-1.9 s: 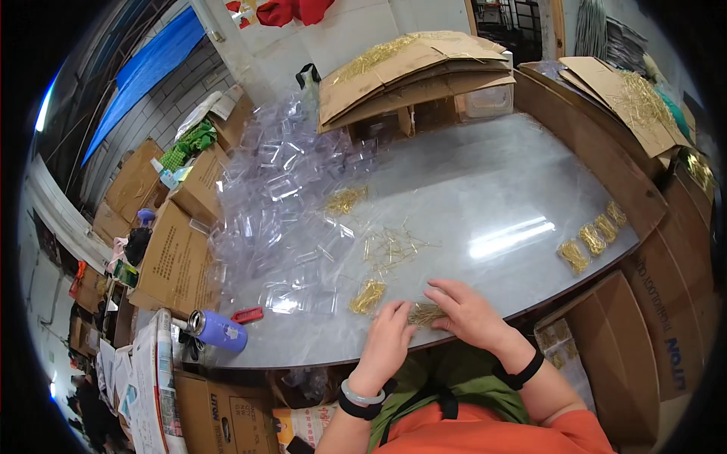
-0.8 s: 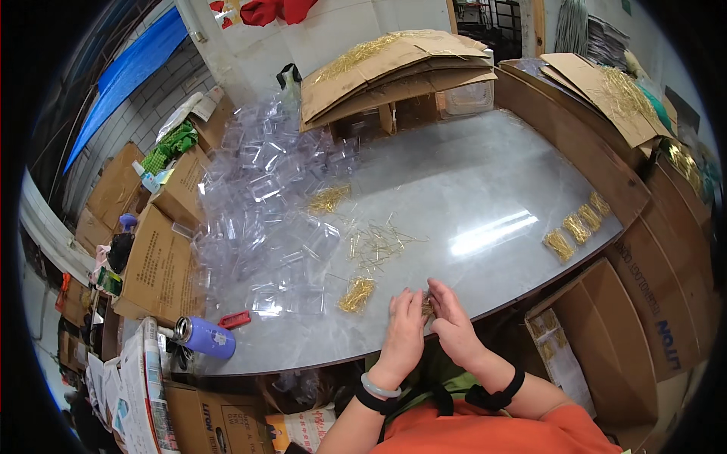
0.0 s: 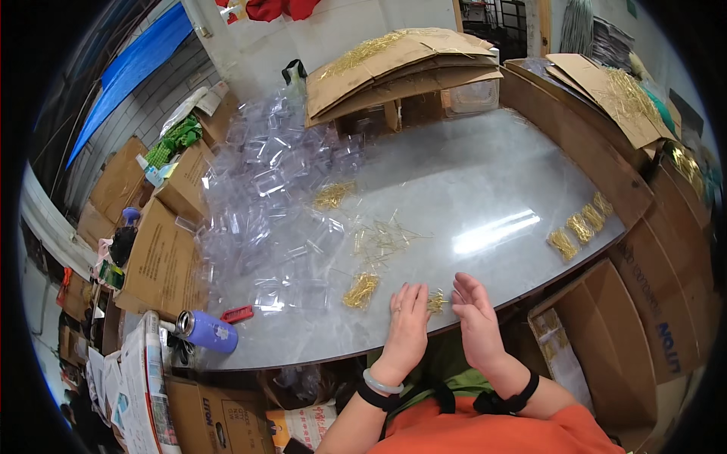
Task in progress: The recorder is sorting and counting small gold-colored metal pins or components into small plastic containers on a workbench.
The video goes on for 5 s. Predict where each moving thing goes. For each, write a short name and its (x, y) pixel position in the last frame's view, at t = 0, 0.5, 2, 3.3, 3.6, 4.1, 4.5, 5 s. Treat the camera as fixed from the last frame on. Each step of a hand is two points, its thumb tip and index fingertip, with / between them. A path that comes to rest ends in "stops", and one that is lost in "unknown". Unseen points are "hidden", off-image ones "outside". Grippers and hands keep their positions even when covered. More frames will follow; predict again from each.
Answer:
small bunch of gold pins: (435, 302) (430, 301) (414, 314) hidden hidden hidden hidden hidden
clear plastic container of gold pins: (361, 291) (361, 291) (362, 288) (404, 370) (397, 310) (411, 306) (407, 303) (400, 303)
left hand: (426, 315)/(425, 286) (426, 315)/(424, 290) (357, 304)/(363, 311) (393, 376)/(401, 378) (391, 330)/(386, 329) (412, 326)/(396, 297) (409, 326)/(394, 296) (406, 329)/(391, 301)
right hand: (456, 305)/(455, 274) (457, 293)/(455, 272) (438, 315)/(423, 303) (428, 368)/(412, 355) (416, 313)/(405, 303) (422, 330)/(425, 293) (429, 306)/(429, 286) (421, 322)/(416, 300)

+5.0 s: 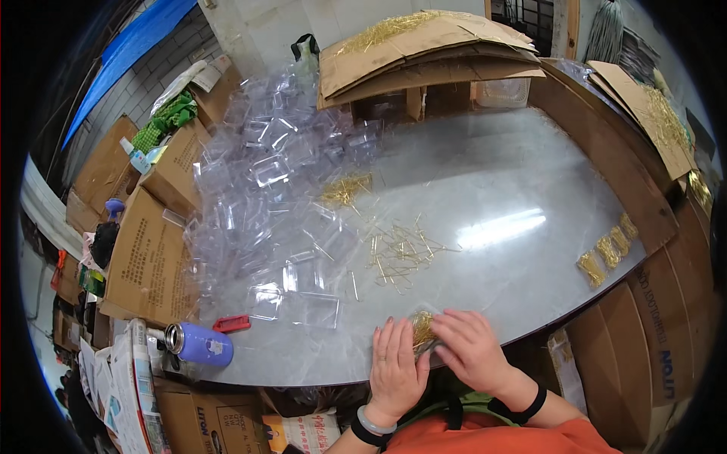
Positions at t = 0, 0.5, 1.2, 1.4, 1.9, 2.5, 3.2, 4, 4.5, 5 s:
clear plastic container of gold pins: (424, 331) (426, 333) (438, 321) (439, 324) (442, 328) (448, 328) (445, 322) (434, 330) (514, 280) (528, 253)
left hand: (423, 353)/(410, 324) (423, 358)/(405, 320) (426, 356)/(412, 320) (428, 346)/(416, 314) (431, 346)/(423, 310) (442, 348)/(433, 320) (441, 345)/(432, 315) (421, 349)/(405, 309) stops
right hand: (441, 347)/(438, 325) (427, 364)/(428, 324) (434, 342)/(439, 307) (438, 347)/(445, 305) (444, 344)/(448, 303) (461, 338)/(465, 297) (462, 326)/(460, 304) (434, 359)/(440, 311) (507, 298)/(528, 273) (526, 270)/(540, 246)

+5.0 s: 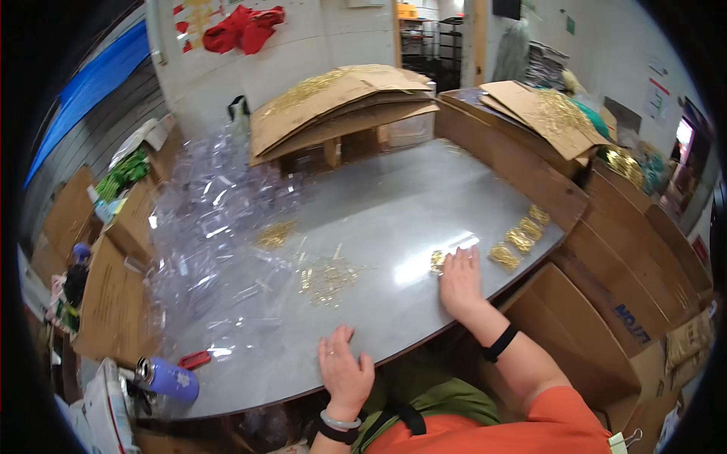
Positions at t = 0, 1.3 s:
clear plastic container of gold pins: (445, 262) (448, 277)
right hand: (446, 276)/(454, 253) (517, 266)/(511, 275)

